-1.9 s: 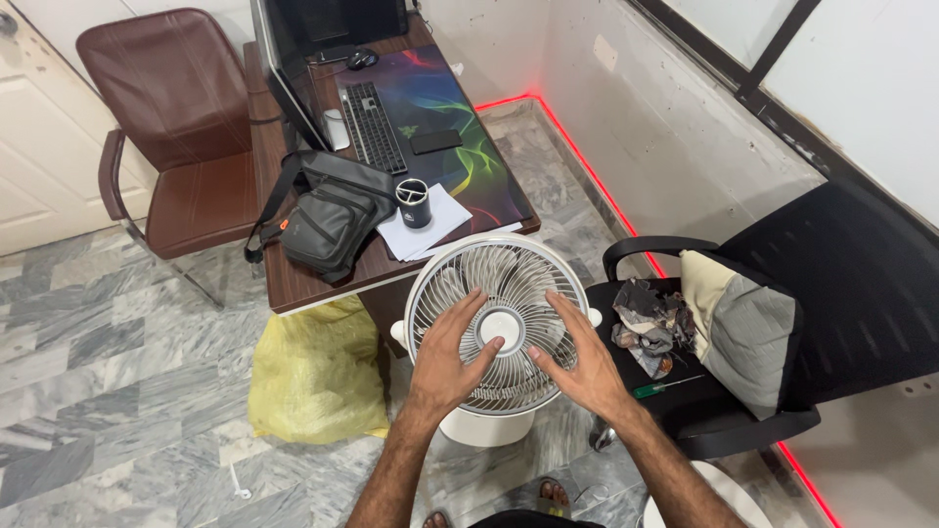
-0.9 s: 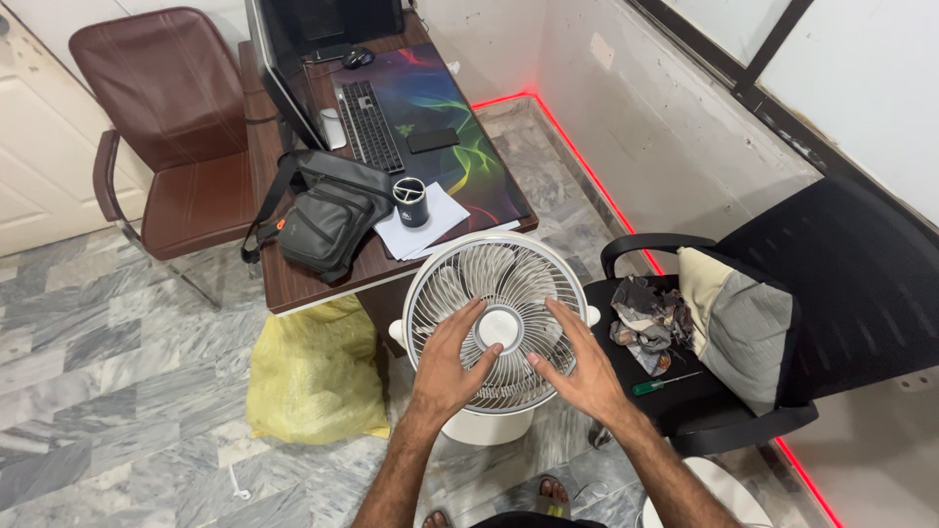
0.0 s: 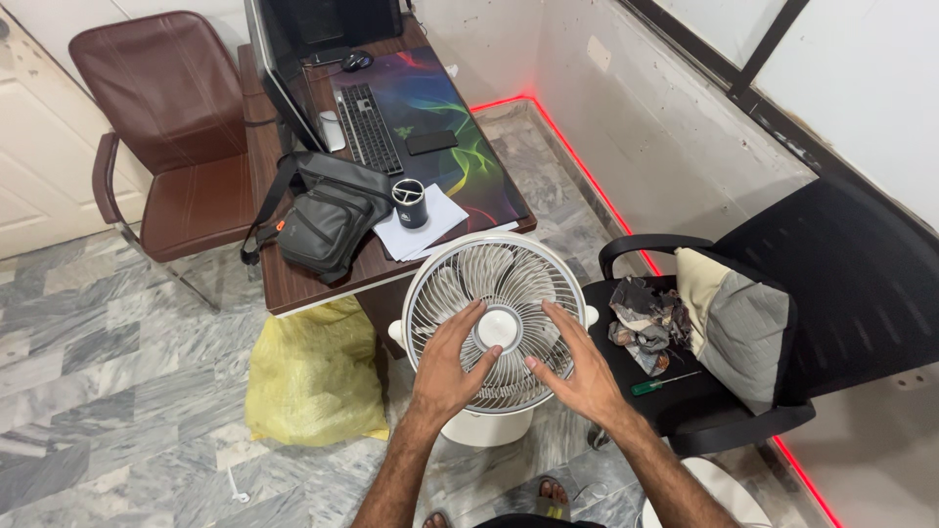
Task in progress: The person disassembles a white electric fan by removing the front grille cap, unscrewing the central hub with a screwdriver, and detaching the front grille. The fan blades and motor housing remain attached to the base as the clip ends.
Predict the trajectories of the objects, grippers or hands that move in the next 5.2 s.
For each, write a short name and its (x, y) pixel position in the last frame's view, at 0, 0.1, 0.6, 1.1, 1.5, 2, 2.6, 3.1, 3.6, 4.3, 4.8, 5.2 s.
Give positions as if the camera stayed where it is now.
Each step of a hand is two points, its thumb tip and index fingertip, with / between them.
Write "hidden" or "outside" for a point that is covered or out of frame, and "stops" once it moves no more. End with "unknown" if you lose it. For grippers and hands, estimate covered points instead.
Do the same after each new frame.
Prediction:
left hand: (499, 350)/(481, 303) (499, 350)/(481, 305) (499, 351)/(481, 305) (493, 362)/(483, 316) (480, 399)/(468, 355) (496, 367)/(488, 323) (494, 365)/(490, 320) (496, 365)/(489, 321) (503, 364)/(482, 322) (489, 362)/(502, 321) (496, 374)/(501, 324) (497, 365)/(500, 320)
right hand: (527, 362)/(545, 305) (526, 360)/(545, 304) (526, 362)/(545, 305) (513, 374)/(532, 318) (514, 418)/(537, 366) (515, 367)/(525, 320) (544, 286)/(553, 256) (558, 276)/(560, 262) stops

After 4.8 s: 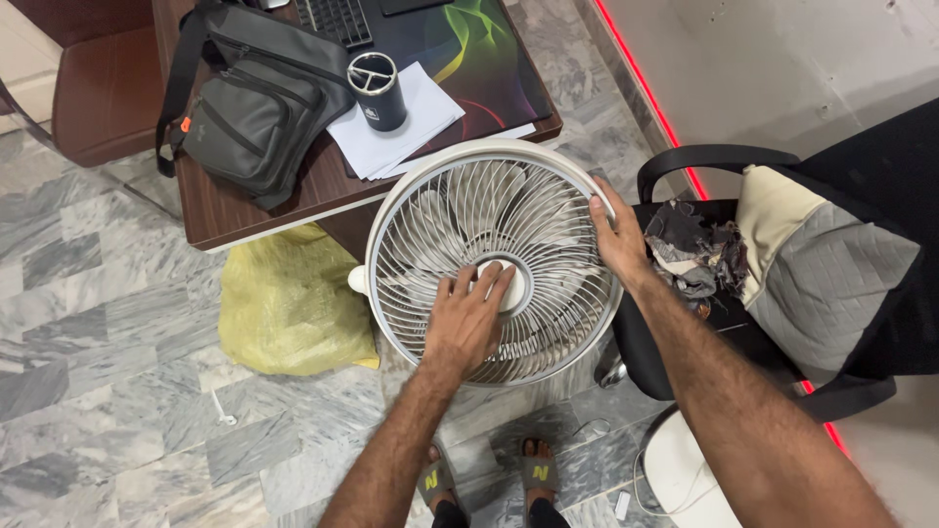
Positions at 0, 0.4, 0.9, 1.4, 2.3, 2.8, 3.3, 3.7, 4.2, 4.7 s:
left hand: (496, 327)/(506, 266) (498, 316)/(505, 260) (503, 325)/(505, 263) (514, 308)/(480, 261) (515, 310)/(483, 263) (489, 317)/(504, 263) (499, 325)/(506, 268) (505, 311)/(491, 261) (501, 318)/(503, 261) (495, 330)/(497, 267)

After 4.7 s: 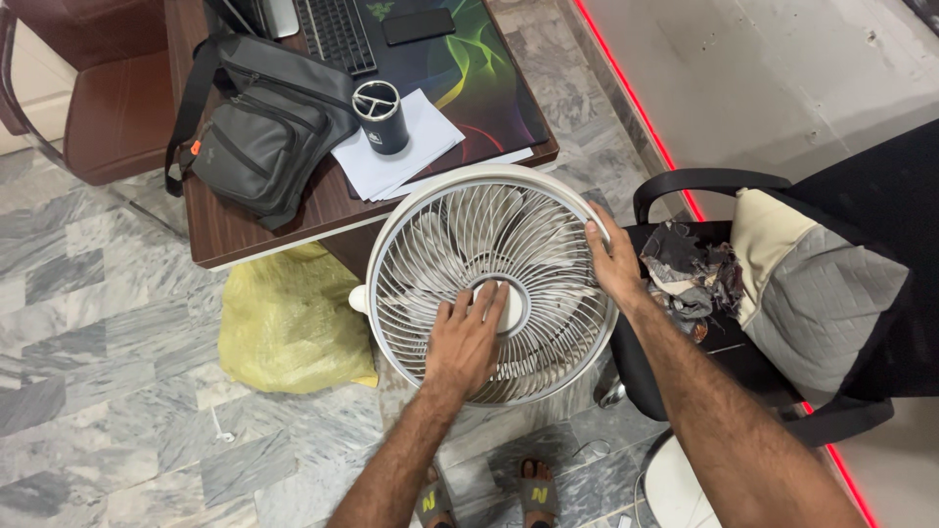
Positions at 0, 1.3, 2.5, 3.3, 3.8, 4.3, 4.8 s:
round white fan grille cap: (500, 307) (500, 306) (501, 306) (503, 305) (502, 306) (500, 315) (502, 355)
left hand: (495, 348)/(497, 287) (513, 327)/(475, 288) (495, 343)/(506, 283) (518, 337)/(485, 278) (512, 329)/(484, 284) (521, 334)/(479, 302) (459, 340)/(507, 321)
right hand: (589, 223)/(590, 204) (589, 225)/(591, 206) (589, 223)/(591, 205) (591, 224)/(592, 206) (589, 225)/(591, 206) (589, 226)/(590, 207) (557, 288)/(579, 239)

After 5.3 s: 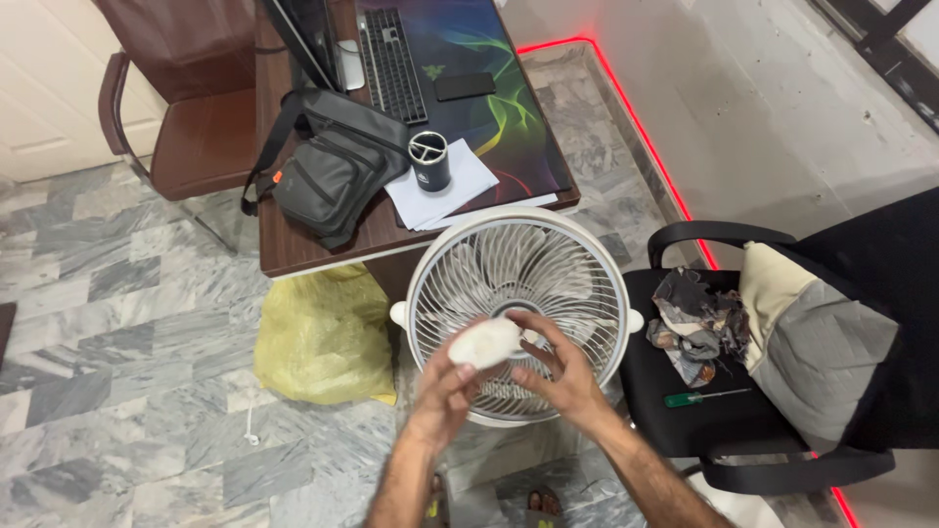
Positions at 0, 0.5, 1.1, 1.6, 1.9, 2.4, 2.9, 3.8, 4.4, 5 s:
round white fan grille cap: (486, 343) (377, 243) (376, 237) (370, 230) stops
green-handled screwdriver: (701, 397) (701, 397) (701, 397) (701, 397) (701, 397) (701, 397) (689, 383) (574, 406) (465, 412) (493, 389)
left hand: (472, 374)/(480, 327) (408, 261)/(368, 243) (405, 254)/(366, 249) (400, 270)/(352, 257) (428, 343)/(411, 337) (670, 406)/(670, 391) (653, 411)/(650, 395) (554, 438)/(538, 408) (464, 440)/(449, 416) (485, 422)/(469, 403)
right hand: (518, 378)/(515, 317) (513, 336)/(503, 316) (534, 346)/(523, 329) (583, 373)/(573, 353) (646, 408)/(633, 392) (719, 439)/(712, 427) (745, 443)/(738, 431) (578, 384)/(568, 378) (541, 332)/(534, 332) (528, 236)/(528, 211)

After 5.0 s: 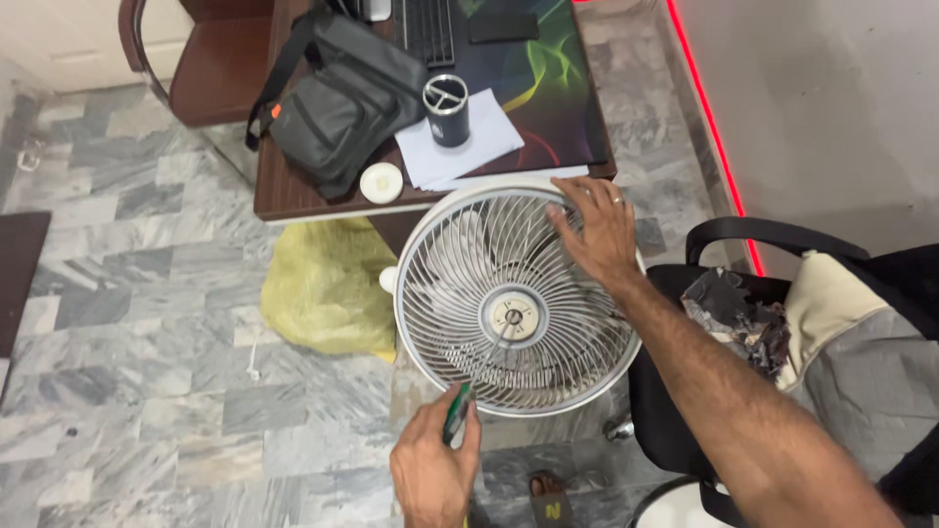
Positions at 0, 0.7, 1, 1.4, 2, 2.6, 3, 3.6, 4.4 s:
green-handled screwdriver: (472, 381) (482, 356) (481, 359) (483, 358) (486, 356) (508, 330) stops
left hand: (469, 410)/(455, 387) (477, 380)/(466, 358) (474, 383)/(461, 362) (474, 385)/(463, 363) (480, 380)/(466, 361) (490, 362)/(470, 353) (491, 368)/(496, 340) (483, 369)/(473, 352) (477, 362)/(468, 366)
right hand: (551, 211)/(556, 182) (556, 198)/(551, 178) (556, 197)/(564, 172) (569, 204)/(590, 212) (569, 204)/(595, 216) (570, 203)/(590, 209) (568, 204)/(585, 210) stops

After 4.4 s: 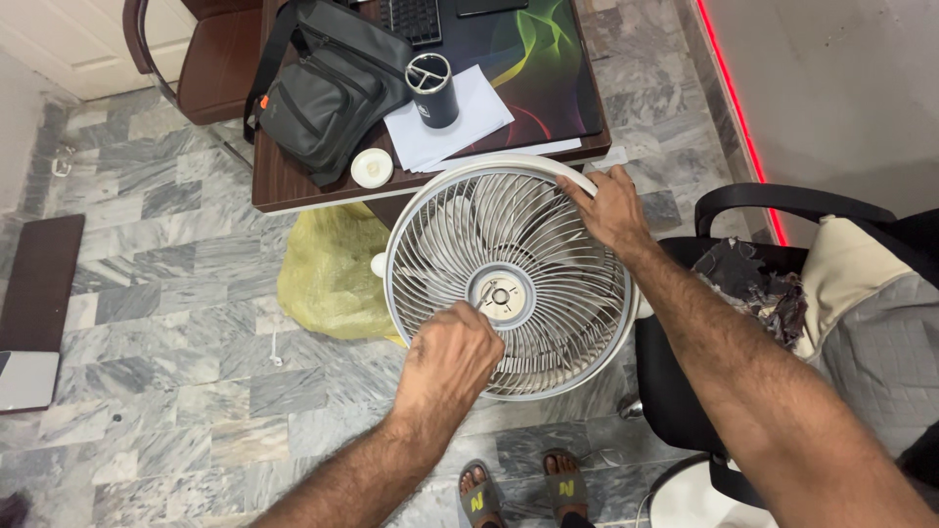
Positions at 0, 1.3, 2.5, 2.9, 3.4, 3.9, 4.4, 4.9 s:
left hand: (458, 341)/(448, 346) (470, 353)/(468, 324) (478, 350)/(472, 330) (482, 344)/(474, 333) (476, 342)/(465, 339) (470, 359)/(444, 316) (453, 341)/(436, 338) (458, 344)/(448, 327)
right hand: (557, 181)/(581, 190) (565, 178)/(585, 175) (675, 288)/(745, 231) (620, 251)/(632, 155) (579, 180)/(589, 166) (584, 188)/(588, 171) stops

